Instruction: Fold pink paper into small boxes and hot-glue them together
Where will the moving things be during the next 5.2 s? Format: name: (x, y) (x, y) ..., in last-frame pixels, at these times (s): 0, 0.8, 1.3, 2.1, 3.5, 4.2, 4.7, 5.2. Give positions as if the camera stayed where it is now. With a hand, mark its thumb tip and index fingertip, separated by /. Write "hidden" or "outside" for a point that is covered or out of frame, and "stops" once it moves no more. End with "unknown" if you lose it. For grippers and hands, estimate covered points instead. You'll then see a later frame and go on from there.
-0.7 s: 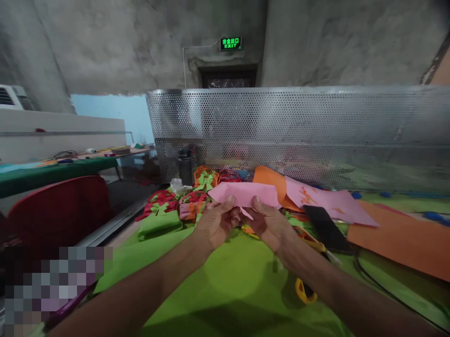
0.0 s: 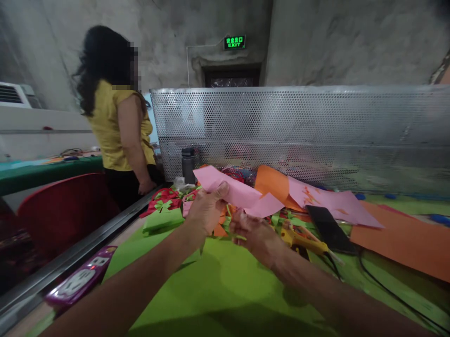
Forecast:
folded pink paper box: (229, 188) (251, 224) (248, 230) (248, 232) (251, 233) (250, 234) (247, 234) (245, 237)
left hand: (233, 184)/(231, 185) (251, 267)/(249, 263) unknown
right hand: (239, 217)/(236, 222) (259, 252)/(248, 239) (262, 251)/(265, 259) (267, 256)/(269, 266) (265, 261)/(270, 273) (270, 259)/(270, 267) (265, 267)/(268, 277) (267, 285)/(263, 279)

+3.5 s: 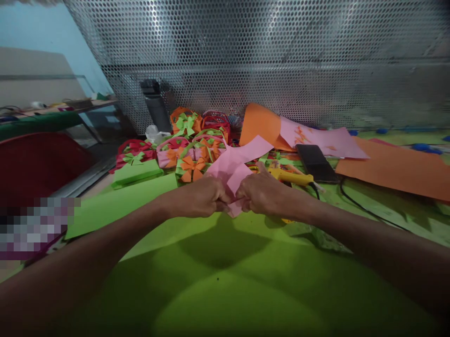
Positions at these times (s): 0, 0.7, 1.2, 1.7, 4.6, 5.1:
folded pink paper box: (231, 174) (229, 175) (227, 176) (225, 179) (217, 183) (221, 188)
left hand: (229, 207)/(228, 215) (229, 206)/(221, 217) (232, 209)/(226, 214) (228, 212)/(223, 218) (229, 212)/(224, 212) (219, 209)/(209, 214)
right hand: (245, 198)/(250, 208) (251, 196)/(250, 203) (246, 203)/(248, 211) (247, 217)/(243, 213) (239, 218)/(242, 215) (230, 214)/(237, 212)

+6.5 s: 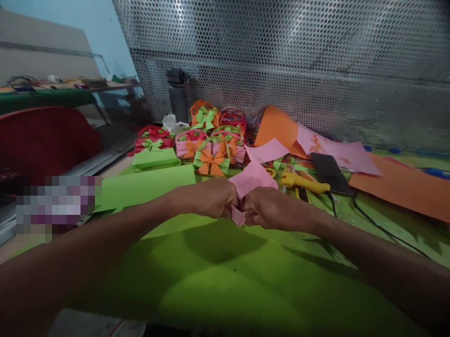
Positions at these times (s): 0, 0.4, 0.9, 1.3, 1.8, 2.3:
right hand: (256, 217)/(257, 222) (253, 223)/(256, 223) (253, 225)/(251, 226) (254, 225)/(254, 226) (251, 226)/(255, 228) (248, 223)/(257, 228)

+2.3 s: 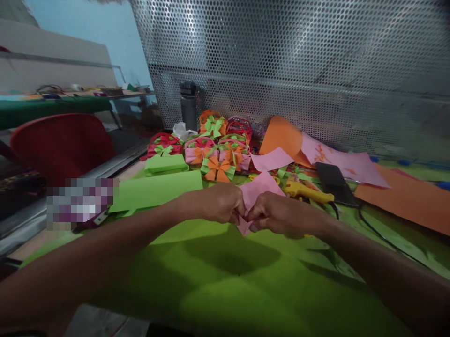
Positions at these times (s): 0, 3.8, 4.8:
folded pink paper box: (258, 194) (243, 197) (239, 200)
left hand: (234, 220)/(243, 226) (242, 221)/(234, 230) (242, 265)/(243, 262)
right hand: (253, 229)/(262, 235) (275, 215)/(261, 204) (260, 219)/(252, 197)

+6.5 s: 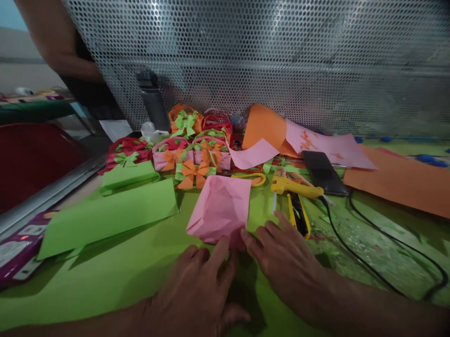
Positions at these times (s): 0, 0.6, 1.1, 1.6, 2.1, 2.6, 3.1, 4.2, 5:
folded pink paper box: (221, 210) (222, 209) (225, 209) (231, 212) stops
left hand: (243, 313)/(233, 260) (234, 278)/(231, 265) (223, 254)/(225, 261) (223, 262)/(223, 272) (233, 293)/(225, 276) (243, 323)/(227, 268) (240, 332)/(230, 274) (245, 331)/(228, 280) (241, 320)/(230, 277)
right hand: (258, 251)/(244, 238) (255, 264)/(247, 257) (250, 255)/(245, 255) (238, 248)/(240, 256) (239, 242)/(241, 253) (239, 241)/(245, 251) (240, 240)/(246, 252) (239, 239)/(246, 250) (253, 268)/(235, 254)

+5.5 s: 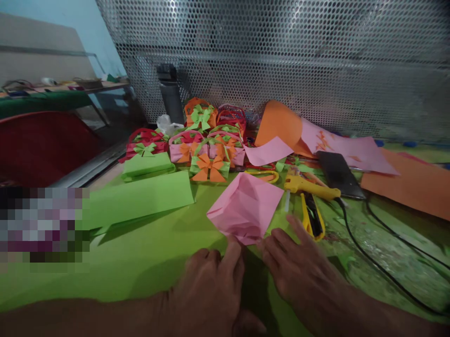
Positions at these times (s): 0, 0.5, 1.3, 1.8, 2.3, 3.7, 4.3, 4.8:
left hand: (263, 323)/(235, 267) (261, 321)/(233, 265) (263, 316)/(236, 264) (261, 317)/(237, 264) (254, 311)/(235, 270) (257, 316)/(238, 268) (259, 312)/(238, 268) (256, 293)/(240, 258)

